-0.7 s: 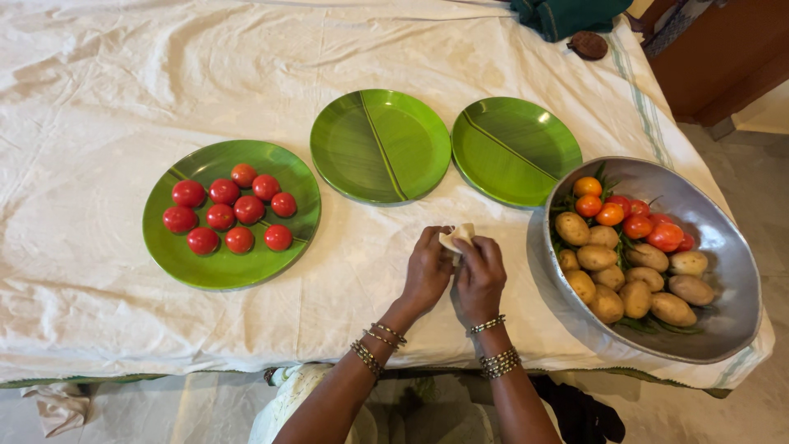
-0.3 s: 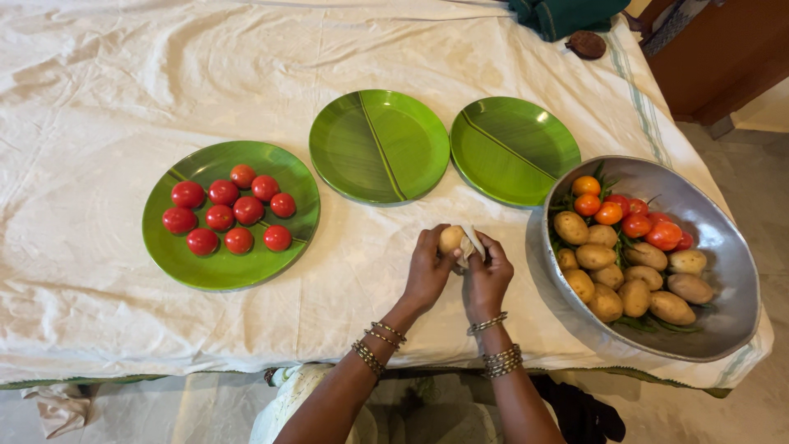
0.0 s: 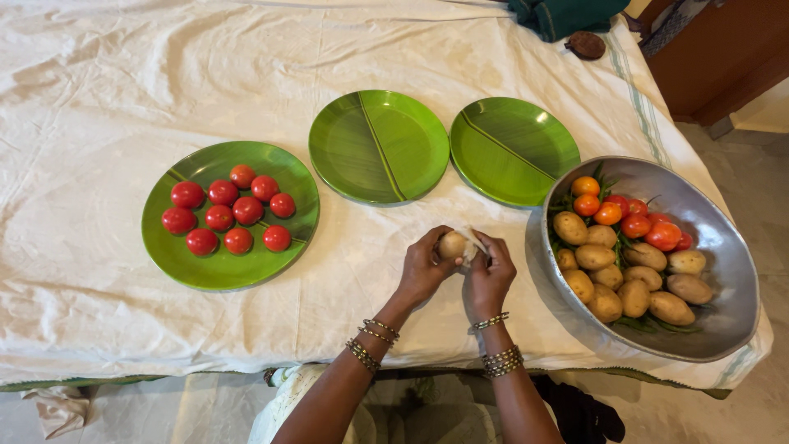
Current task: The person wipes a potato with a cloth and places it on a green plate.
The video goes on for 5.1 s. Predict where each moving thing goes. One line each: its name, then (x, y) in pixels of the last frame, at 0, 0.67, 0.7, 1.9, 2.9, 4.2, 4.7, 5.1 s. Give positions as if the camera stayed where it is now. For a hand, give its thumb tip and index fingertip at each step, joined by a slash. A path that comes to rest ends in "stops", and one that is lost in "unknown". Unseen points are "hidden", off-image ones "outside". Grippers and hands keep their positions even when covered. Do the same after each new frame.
small round potato: (451, 244) (395, 177) (393, 174) (375, 167) stops
oval brown potato: (579, 286) (579, 286) (579, 286) hidden hidden (429, 249) (418, 245) (420, 250)
small off-white cloth: (472, 243) (443, 260) (444, 260) (440, 256) (445, 257) (446, 249) (437, 244) (438, 245)
left hand: (461, 261)/(454, 233) (395, 188)/(393, 163) (391, 182)/(393, 159) (587, 290)/(586, 279) (603, 292)/(598, 272) (419, 239)/(421, 229) (405, 231)/(424, 232) (423, 241)/(429, 237)
right hand: (473, 251)/(471, 234) (455, 258)/(446, 246) (455, 258)/(446, 246) (450, 252)/(441, 244) (458, 255)/(449, 243) (450, 254)/(448, 235) (442, 250)/(437, 231) (448, 248)/(443, 230)

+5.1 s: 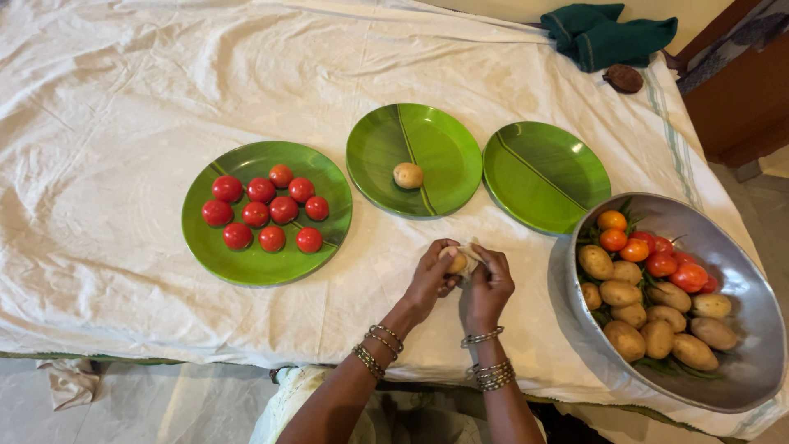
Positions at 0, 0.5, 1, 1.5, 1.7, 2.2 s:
oval brown potato: (454, 260) (460, 257) (460, 257) (458, 260) (449, 252) (480, 270)
small off-white cloth: (469, 257) (478, 259) (476, 260) (476, 256) (463, 251) (494, 255)
left hand: (453, 251)/(459, 248) (450, 248)/(461, 253) (447, 247)/(461, 249) (452, 258)/(456, 246) (442, 250)/(449, 234) (484, 291)/(479, 242)
right hand: (478, 261)/(475, 243) (482, 264)/(478, 243) (476, 259)/(478, 242) (483, 261)/(476, 243) (473, 267)/(465, 247) (499, 263)/(497, 247)

